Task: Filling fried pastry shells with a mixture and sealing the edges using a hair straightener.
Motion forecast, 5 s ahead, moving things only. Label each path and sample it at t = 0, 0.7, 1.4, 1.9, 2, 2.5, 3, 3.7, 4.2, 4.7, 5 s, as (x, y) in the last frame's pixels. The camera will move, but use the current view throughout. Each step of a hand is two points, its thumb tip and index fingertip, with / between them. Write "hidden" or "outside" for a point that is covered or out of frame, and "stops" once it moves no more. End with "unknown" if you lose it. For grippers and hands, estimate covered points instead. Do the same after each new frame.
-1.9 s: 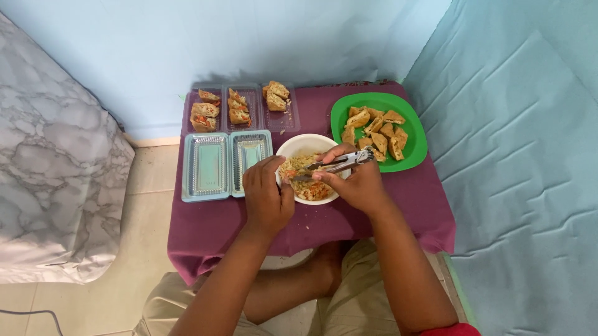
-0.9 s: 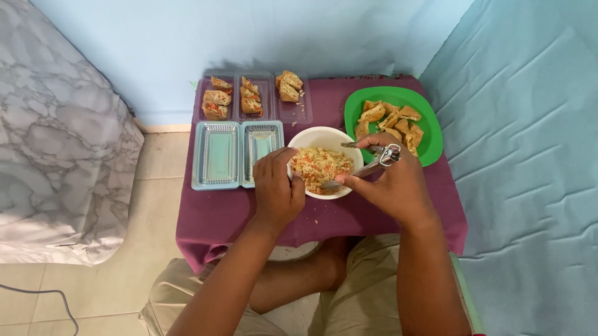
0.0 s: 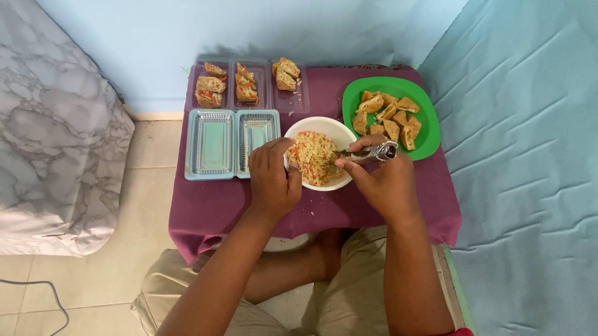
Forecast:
metal tongs with white grips: (364, 155) (369, 152) (377, 154) (373, 156) (373, 154) (364, 157) (363, 155) (368, 158) (367, 160) (366, 161) (369, 168)
right hand: (338, 163)/(353, 154) (341, 158)/(359, 148) (346, 162)/(374, 148) (342, 158)/(364, 152) (344, 160)/(371, 147) (337, 159)/(360, 152) (333, 156)/(357, 150) (336, 165)/(368, 148) (336, 164)/(368, 153) (338, 164)/(365, 159) (342, 167)/(367, 164)

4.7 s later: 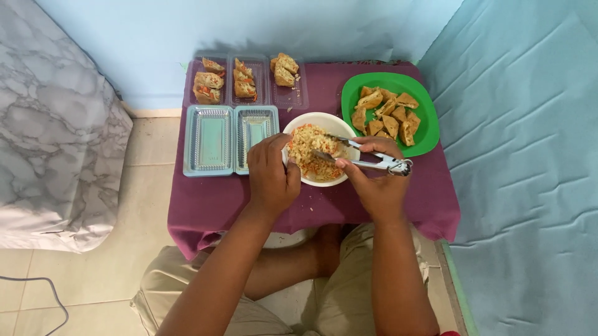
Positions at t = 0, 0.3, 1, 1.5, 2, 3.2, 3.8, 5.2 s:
metal tongs with white grips: (364, 155) (367, 162) (364, 158) (364, 150) (371, 154) (355, 154) (347, 154) (354, 158)
right hand: (336, 158)/(363, 152) (341, 161)/(366, 158) (334, 157)/(355, 156) (335, 151)/(355, 148) (341, 152)/(368, 152) (330, 156)/(364, 147) (322, 158)/(350, 152) (326, 160)/(359, 153)

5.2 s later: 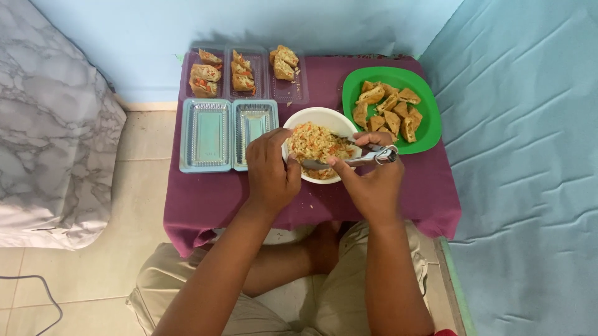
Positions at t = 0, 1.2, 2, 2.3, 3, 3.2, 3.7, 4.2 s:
metal tongs with white grips: (357, 154) (366, 151) (372, 151) (369, 152) (362, 155) (369, 154) (369, 154) (362, 153)
right hand: (328, 156)/(362, 149) (339, 146)/(361, 148) (346, 154)/(368, 151) (337, 157)/(372, 145) (332, 153)/(358, 153) (343, 149)/(374, 149) (342, 150)/(373, 151) (341, 158)/(373, 151)

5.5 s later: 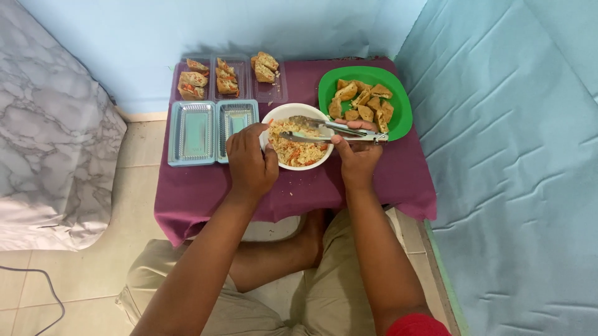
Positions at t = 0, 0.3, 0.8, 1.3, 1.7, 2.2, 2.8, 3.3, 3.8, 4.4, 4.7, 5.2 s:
metal tongs with white grips: (338, 133) (339, 135) (334, 135) (330, 135) (324, 135) (326, 134) (323, 135) (331, 122) (314, 136) (327, 135) (345, 133) (334, 137)
right hand: (332, 133)/(350, 126) (331, 137)/(353, 125) (323, 137)/(342, 129) (317, 139)/(337, 133) (314, 139)/(331, 129) (315, 139)/(336, 124) (309, 146)/(333, 126) (311, 133)/(335, 117) (296, 147)/(309, 136) (309, 144)/(326, 133) (322, 143)/(343, 129) (311, 143)/(329, 138)

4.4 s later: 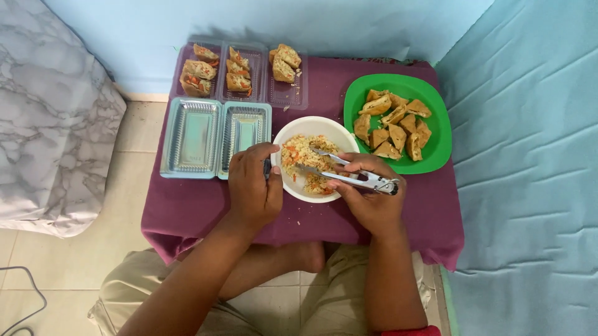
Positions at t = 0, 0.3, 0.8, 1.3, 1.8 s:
metal tongs with white grips: (350, 174) (373, 178) (359, 179) (368, 177) (367, 153)
right hand: (327, 182)/(349, 170) (343, 186)/(372, 171) (330, 183)/(353, 179) (342, 178)/(365, 177) (356, 174)/(371, 144)

